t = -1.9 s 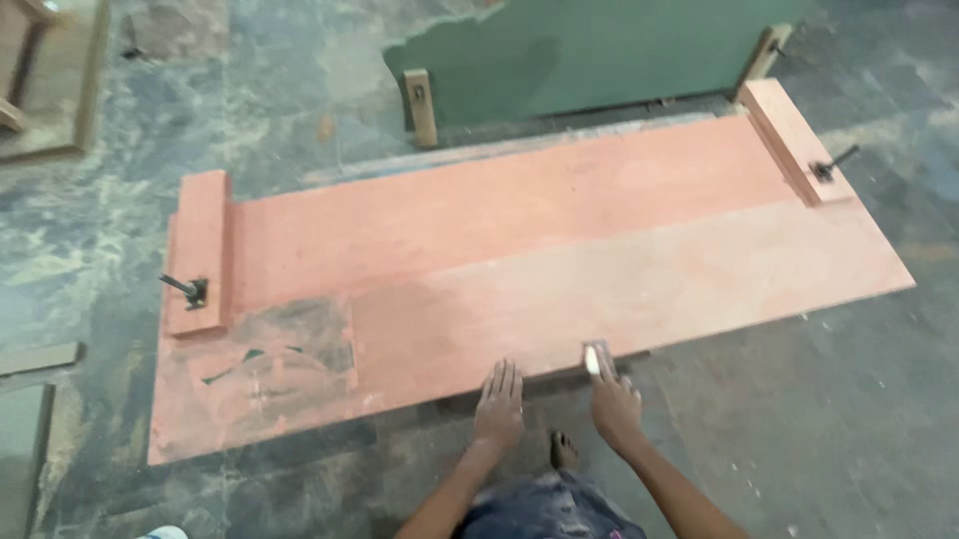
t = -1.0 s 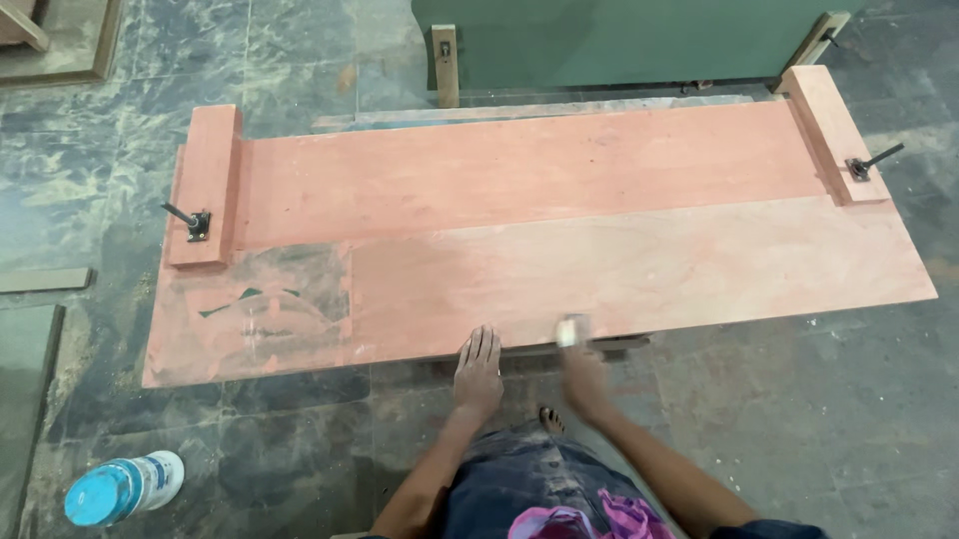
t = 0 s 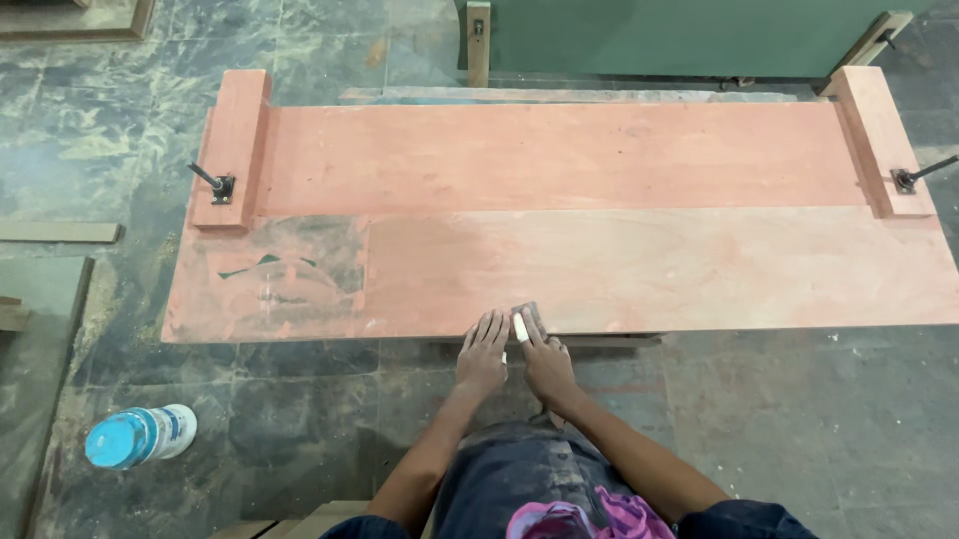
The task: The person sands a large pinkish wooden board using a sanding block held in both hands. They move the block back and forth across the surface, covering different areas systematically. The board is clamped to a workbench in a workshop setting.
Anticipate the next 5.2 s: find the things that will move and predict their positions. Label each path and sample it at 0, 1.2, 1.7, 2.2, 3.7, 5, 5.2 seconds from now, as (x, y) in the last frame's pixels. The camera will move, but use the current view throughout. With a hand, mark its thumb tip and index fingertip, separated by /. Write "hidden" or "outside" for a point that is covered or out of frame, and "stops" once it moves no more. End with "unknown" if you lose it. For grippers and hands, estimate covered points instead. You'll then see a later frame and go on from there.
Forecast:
small grey sandpaper piece: (526, 319) (627, 317) (633, 313) (587, 315) (623, 314) (686, 311) (654, 316)
left hand: (500, 357)/(504, 317) (512, 358)/(512, 315) (540, 363)/(542, 323) (526, 346)/(525, 307) (569, 348)/(580, 310) stops
right hand: (555, 356)/(546, 328) (599, 365)/(592, 324) (609, 335)/(611, 300) (595, 351)/(595, 323) (643, 346)/(638, 317) (658, 339)/(658, 316) (660, 346)/(654, 322)

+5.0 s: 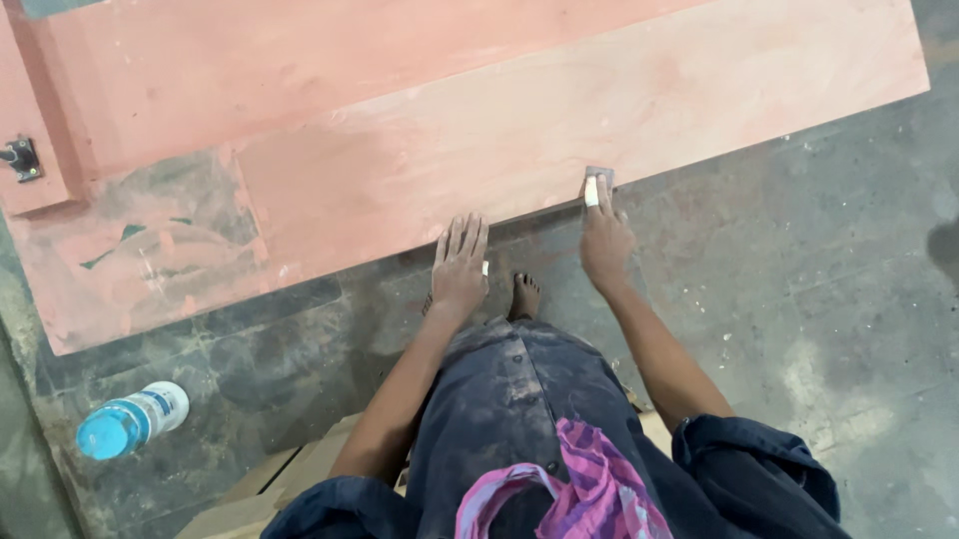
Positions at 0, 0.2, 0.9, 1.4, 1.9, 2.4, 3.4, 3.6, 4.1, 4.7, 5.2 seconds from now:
small grey sandpaper piece: (599, 183) (567, 197) (596, 176) (556, 194) (550, 198) (542, 193) (537, 212) (632, 173) (586, 140) (558, 178) (516, 202)
left hand: (483, 268)/(482, 224) (482, 267)/(483, 220) (485, 265)/(487, 215) (483, 263)/(487, 215) (483, 262)/(486, 214) (489, 266)/(487, 215) (500, 266)/(503, 218) (494, 264)/(497, 219) (489, 245)/(478, 212) (487, 243)/(474, 207) (473, 246)/(461, 210)
right hand: (575, 225)/(570, 197) (579, 231)/(568, 204) (582, 226)/(575, 195) (568, 228)/(558, 206) (565, 232)/(556, 208) (560, 232)/(551, 200) (570, 242)/(570, 201) (592, 238)/(609, 189) (551, 195)/(576, 156) (539, 205)/(555, 159) (517, 241)/(521, 200)

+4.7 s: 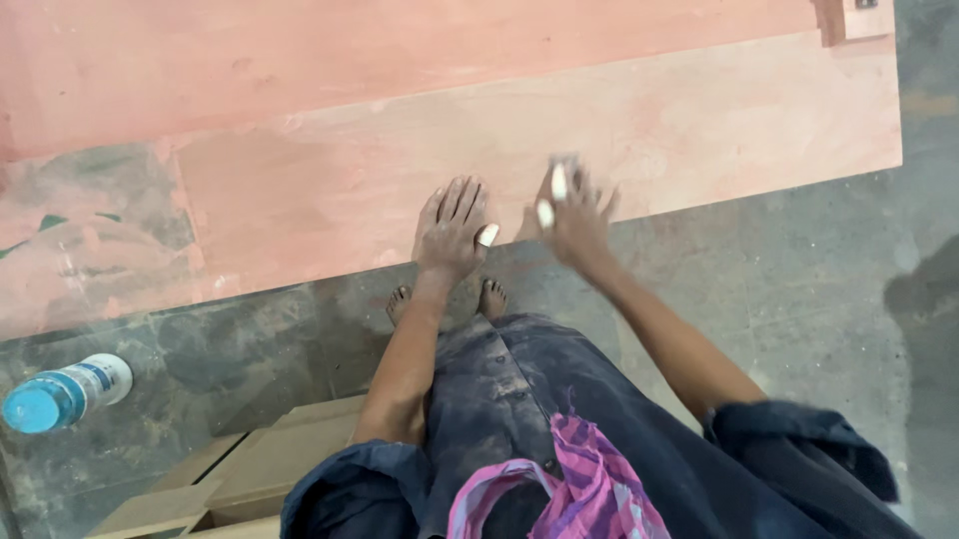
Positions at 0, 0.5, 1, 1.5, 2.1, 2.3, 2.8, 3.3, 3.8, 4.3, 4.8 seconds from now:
small grey sandpaper piece: (563, 171) (519, 190) (480, 217) (370, 226) (263, 150) (264, 123) (298, 179) (342, 211) (308, 120) (296, 94) (328, 186)
left hand: (489, 227)/(480, 189) (474, 229)/(465, 190) (484, 255)/(464, 206) (406, 228)/(365, 200) (319, 157)/(275, 130) (318, 146)/(275, 116) (329, 177)/(291, 146) (367, 209)/(335, 175) (351, 158)/(321, 122) (340, 119)/(305, 87) (362, 208)/(331, 176)
right hand: (542, 195)/(563, 151) (517, 230)/(525, 188) (479, 216)/(471, 195) (443, 178)/(454, 145) (394, 160)/(408, 116) (390, 162)/(405, 117) (387, 175)/(377, 126) (390, 165)/(380, 121) (386, 176)/(383, 133) (390, 171)/(383, 131) (385, 157)/(378, 119)

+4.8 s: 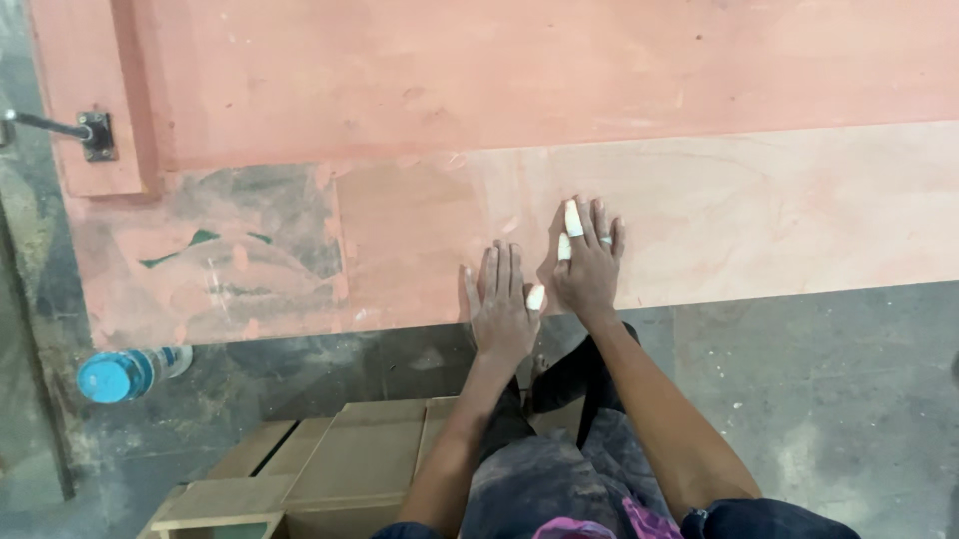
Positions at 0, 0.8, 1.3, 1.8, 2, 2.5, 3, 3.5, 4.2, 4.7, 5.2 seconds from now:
small grey sandpaper piece: (503, 260) (501, 219) (494, 153) (476, 117) (490, 288) (481, 287) (471, 252) (452, 208) (461, 196) (457, 240) (464, 294)
left hand: (535, 292)/(509, 252) (538, 242)/(514, 200) (532, 213)/(511, 172) (518, 185)/(498, 143) (523, 271)/(501, 235) (511, 275)/(490, 240) (502, 263)/(476, 227) (492, 234)/(465, 194) (491, 227)/(469, 187) (484, 255)/(462, 213) (509, 276)/(475, 240)
right hand: (567, 241)/(573, 203) (562, 249)/(579, 200) (563, 242)/(573, 195) (562, 233)/(575, 191) (554, 227)/(577, 188) (559, 226)/(582, 188) (557, 230)/(583, 193) (557, 232)/(584, 194) (553, 231)/(583, 193) (554, 226)/(587, 188) (560, 213)/(599, 172)

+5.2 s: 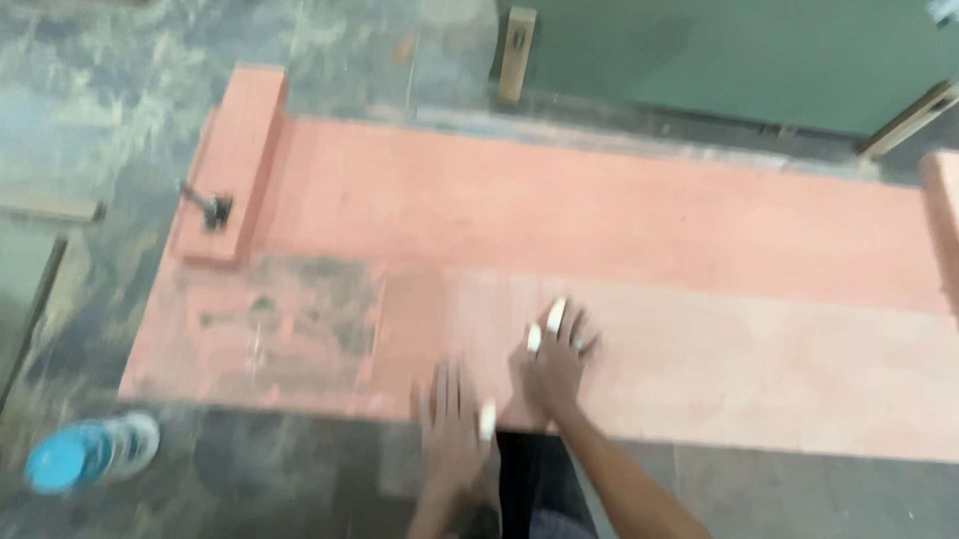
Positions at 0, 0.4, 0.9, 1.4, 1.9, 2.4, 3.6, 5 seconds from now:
small grey sandpaper piece: (451, 380) (450, 319) (440, 341) (413, 366) (402, 379) (408, 384) (401, 247) (400, 244)
left hand: (492, 368)/(466, 333) (484, 325)/(454, 291) (471, 340)/(439, 302) (464, 369)/(430, 327) (441, 383)/(416, 339) (452, 388)/(422, 346) (439, 300)/(413, 262) (433, 297)/(411, 262)
right hand: (540, 321)/(573, 290) (530, 307)/(567, 274) (522, 321)/(561, 289) (522, 315)/(563, 284) (518, 318)/(557, 282) (508, 318)/(545, 283) (494, 335)/(534, 292) (490, 338)/(531, 297)

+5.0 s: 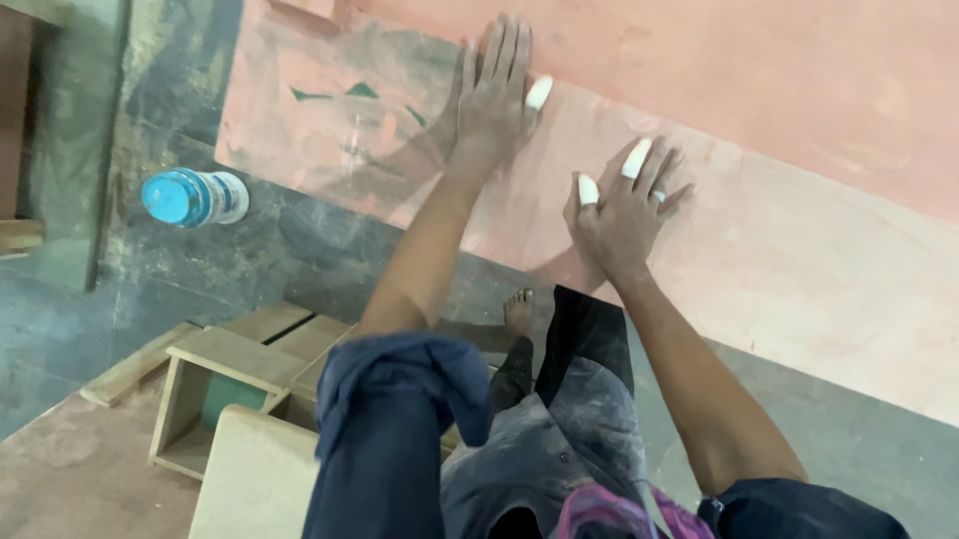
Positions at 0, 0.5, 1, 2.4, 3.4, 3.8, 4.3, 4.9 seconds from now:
small grey sandpaper piece: (508, 37) (539, 81) (512, 41) (490, 120) (534, 234) (549, 238) (619, 271) hidden
left hand: (527, 124)/(514, 68) (556, 155)/(541, 102) (548, 118)/(528, 62) (520, 182)/(502, 135) (557, 284)/(572, 242) (592, 296)/(595, 247) (627, 304)/(633, 258) (668, 340)/(700, 301)
right hand: (578, 195)/(646, 159) (580, 192)/(645, 154) (585, 185)/(650, 145) (592, 180)/(653, 144) (748, 229)/(789, 202) (824, 267)/(886, 266) (818, 272)/(881, 273) (828, 288)/(897, 289)

